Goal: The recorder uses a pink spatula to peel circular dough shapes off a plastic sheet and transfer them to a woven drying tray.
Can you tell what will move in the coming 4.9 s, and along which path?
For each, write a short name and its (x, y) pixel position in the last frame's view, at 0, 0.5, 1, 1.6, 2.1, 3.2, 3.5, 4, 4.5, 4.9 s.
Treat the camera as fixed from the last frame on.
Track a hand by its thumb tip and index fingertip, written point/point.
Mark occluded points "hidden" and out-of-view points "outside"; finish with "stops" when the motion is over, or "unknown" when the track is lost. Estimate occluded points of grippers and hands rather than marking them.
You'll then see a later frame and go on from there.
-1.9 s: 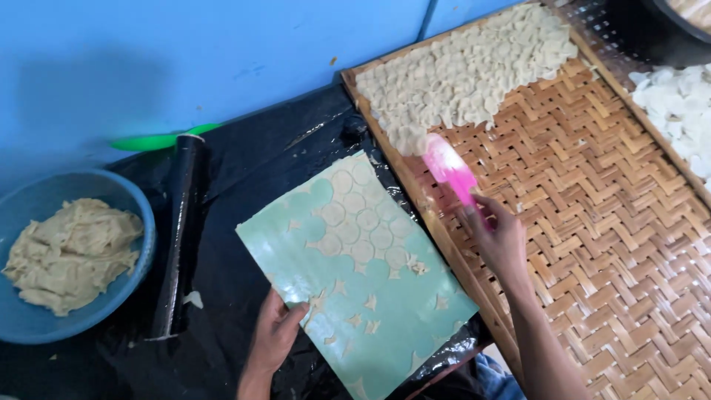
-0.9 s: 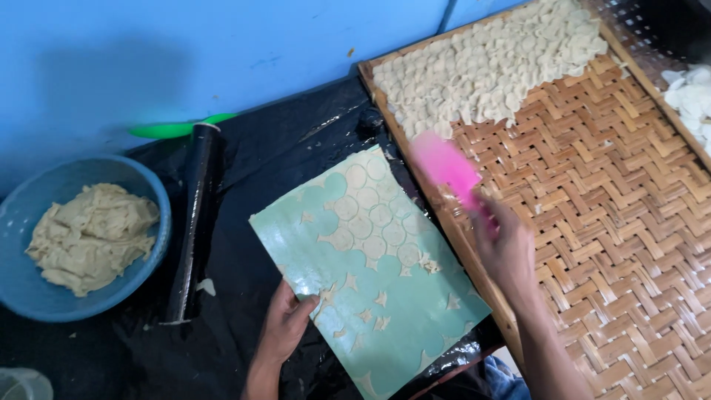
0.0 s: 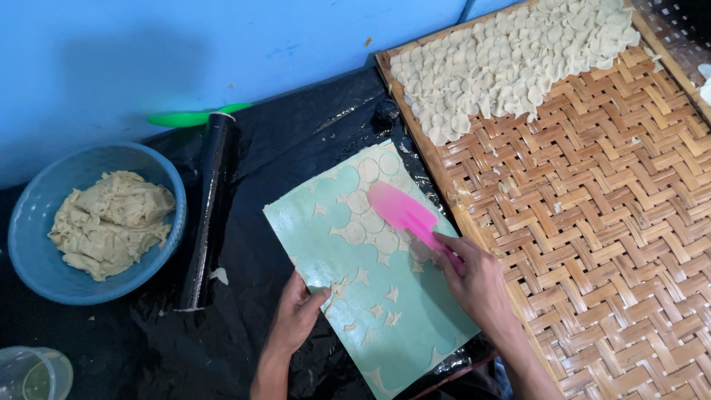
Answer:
pink spatula: (412, 219) (409, 221) (397, 220) (480, 180) (506, 143) (425, 196) (420, 195) (409, 195) (412, 195) (444, 176)
round dough piece: (359, 202) (360, 201) (360, 201) (447, 152) (474, 116) stops
round dough piece: (368, 170) (368, 170) (368, 170) (368, 170) (368, 170) (368, 170) (368, 170) (370, 170) (376, 163) (411, 139)
right hand: (439, 254)/(437, 234) (438, 257)/(437, 238) (428, 255)/(425, 240) (494, 224)/(494, 213) (517, 175)/(521, 169) (447, 231)/(449, 215) (443, 231)/(444, 211) (432, 230)/(433, 215) (438, 234)/(429, 224) (464, 223)/(457, 208)

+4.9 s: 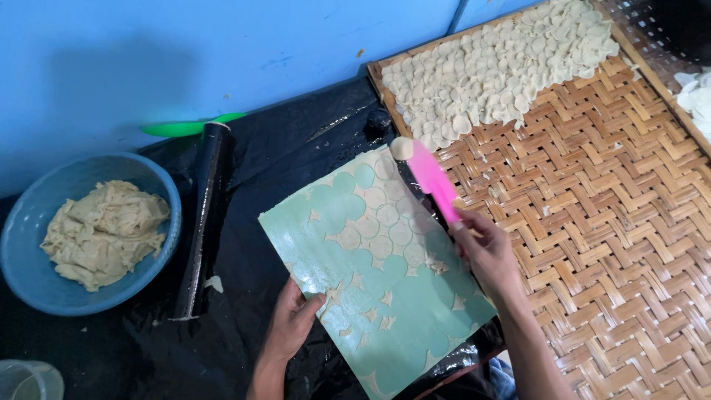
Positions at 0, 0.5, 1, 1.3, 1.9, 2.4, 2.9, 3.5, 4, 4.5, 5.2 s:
pink spatula: (434, 183) (509, 154) (519, 148) (433, 202) (429, 196) (425, 196) (421, 199) (424, 185) (518, 160) (527, 150) (409, 233)
round dough piece: (402, 148) (481, 124) (481, 127) hidden hidden hidden hidden hidden hidden hidden hidden
round dough piece: (384, 169) (384, 169) (384, 169) (384, 169) (384, 169) (384, 169) (382, 173) (396, 155) (484, 127) (495, 123) hidden
right hand: (455, 229)/(448, 215) (519, 191)/(526, 178) (531, 195)/(535, 174) (456, 243)/(456, 220) (452, 236)/(452, 212) (447, 233)/(447, 211) (443, 234)/(441, 214) (451, 230)/(445, 216) (527, 201)/(534, 186) (536, 188)/(544, 173) (442, 276)/(439, 251)

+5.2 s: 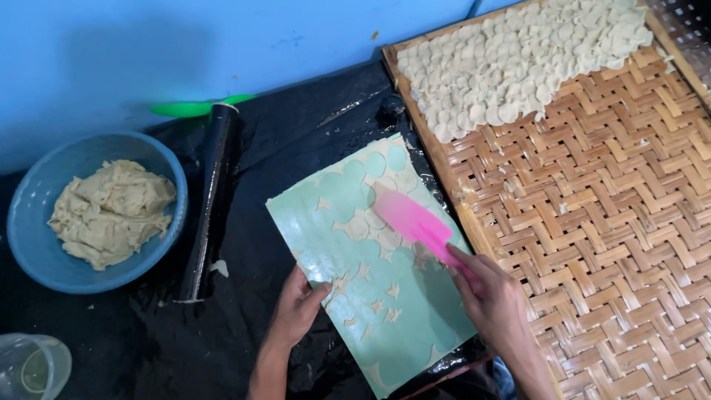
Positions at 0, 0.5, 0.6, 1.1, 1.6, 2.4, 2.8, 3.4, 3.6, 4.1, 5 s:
pink spatula: (420, 226) (390, 238) (389, 238) (398, 269) (425, 248) (408, 241) (403, 239) (406, 225) (412, 230) (400, 243) (480, 173)
round dough piece: (358, 228) (358, 228) (358, 228) (358, 228) (358, 228) (358, 228) (356, 228) (356, 228) (356, 228) (355, 229) (448, 144)
right hand: (452, 271)/(451, 246) (423, 284)/(420, 258) (422, 285)/(418, 256) (440, 308)/(430, 283) (456, 294)/(452, 267) (438, 283)/(433, 257) (435, 279)/(430, 257) (435, 265)/(432, 242) (444, 275)/(441, 250) (431, 279)/(427, 260) (498, 211)/(499, 195)

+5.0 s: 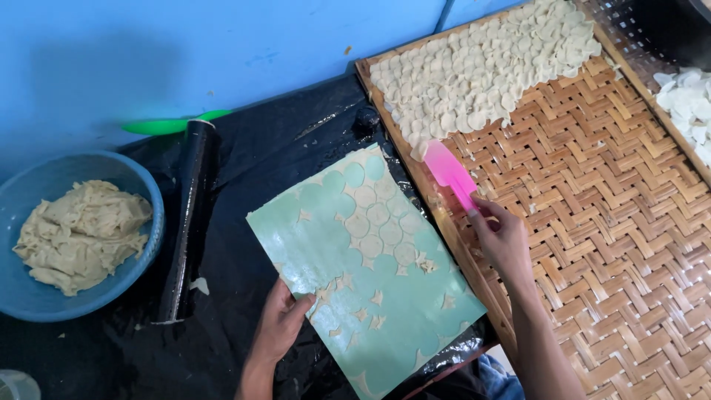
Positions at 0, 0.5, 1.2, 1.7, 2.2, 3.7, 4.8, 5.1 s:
pink spatula: (453, 177) (471, 169) (418, 217) (410, 217) (404, 217) (367, 254) (368, 251) (377, 251)
round dough piece: (366, 197) (366, 197) (366, 197) (367, 197) (367, 192) (325, 242) (322, 244) (325, 249)
left hand: (313, 297)/(311, 266) (313, 298)/(311, 266) (314, 298)/(310, 263) (314, 299)/(311, 265) (315, 297)/(312, 262) (315, 296)/(312, 265) (301, 275)/(311, 259) (302, 275)/(311, 258)
right hand: (472, 212)/(473, 197) (486, 211)/(490, 192) (442, 254)/(442, 236) (432, 253)/(430, 233) (432, 255)/(427, 242) (412, 282)/(399, 271) (410, 283)/(398, 274) (413, 281)/(406, 261)

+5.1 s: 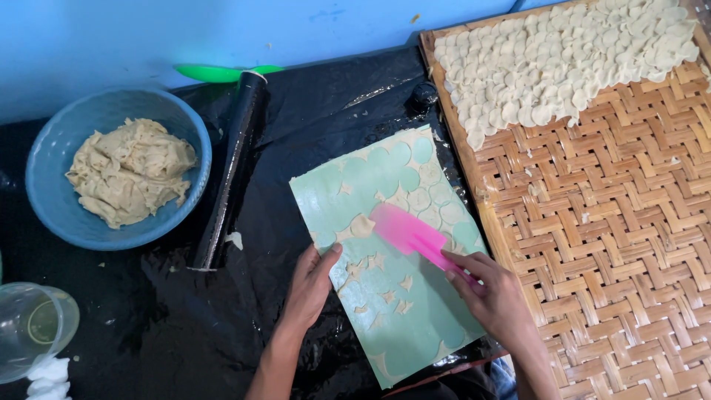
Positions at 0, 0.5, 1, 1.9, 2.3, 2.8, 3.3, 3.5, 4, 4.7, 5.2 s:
pink spatula: (417, 237) (400, 243) (398, 247) (528, 181) (520, 172) (484, 197) (436, 221) (432, 218) (424, 255) (451, 222) (453, 208)
round dough piece: (362, 226) (361, 225) (363, 224) (507, 143) (498, 138) stops
left hand: (337, 247)/(347, 232) (345, 254)/(349, 234) (339, 248)/(349, 238) (343, 250)/(351, 236) (344, 255)/(347, 241) (347, 269)/(347, 237) stops
right hand: (450, 274)/(445, 253) (435, 281)/(431, 264) (436, 286)/(424, 273) (534, 225)/(543, 208) (536, 218)/(538, 194) (507, 246)/(509, 222) (461, 270)/(462, 244) (456, 265)/(457, 239) (464, 302)/(457, 276) (480, 267)/(477, 243) (476, 249)/(476, 225)

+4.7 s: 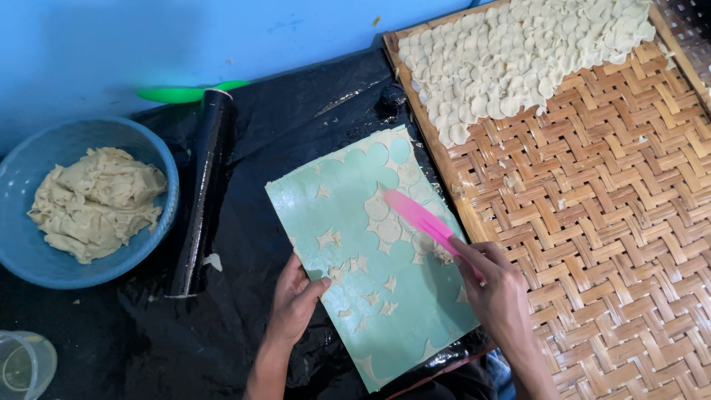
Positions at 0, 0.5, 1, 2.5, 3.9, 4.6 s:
pink spatula: (425, 220) (425, 206) (434, 223) (424, 221) (457, 208) (450, 219)
round dough piece: (378, 208) (378, 208) (378, 208) (384, 202) (474, 129) (474, 129)
right hand: (457, 262)/(452, 238) (452, 244)/(449, 221) (462, 261)/(462, 241) (459, 265)/(450, 247) (483, 250)/(484, 230) (472, 254)/(474, 239)

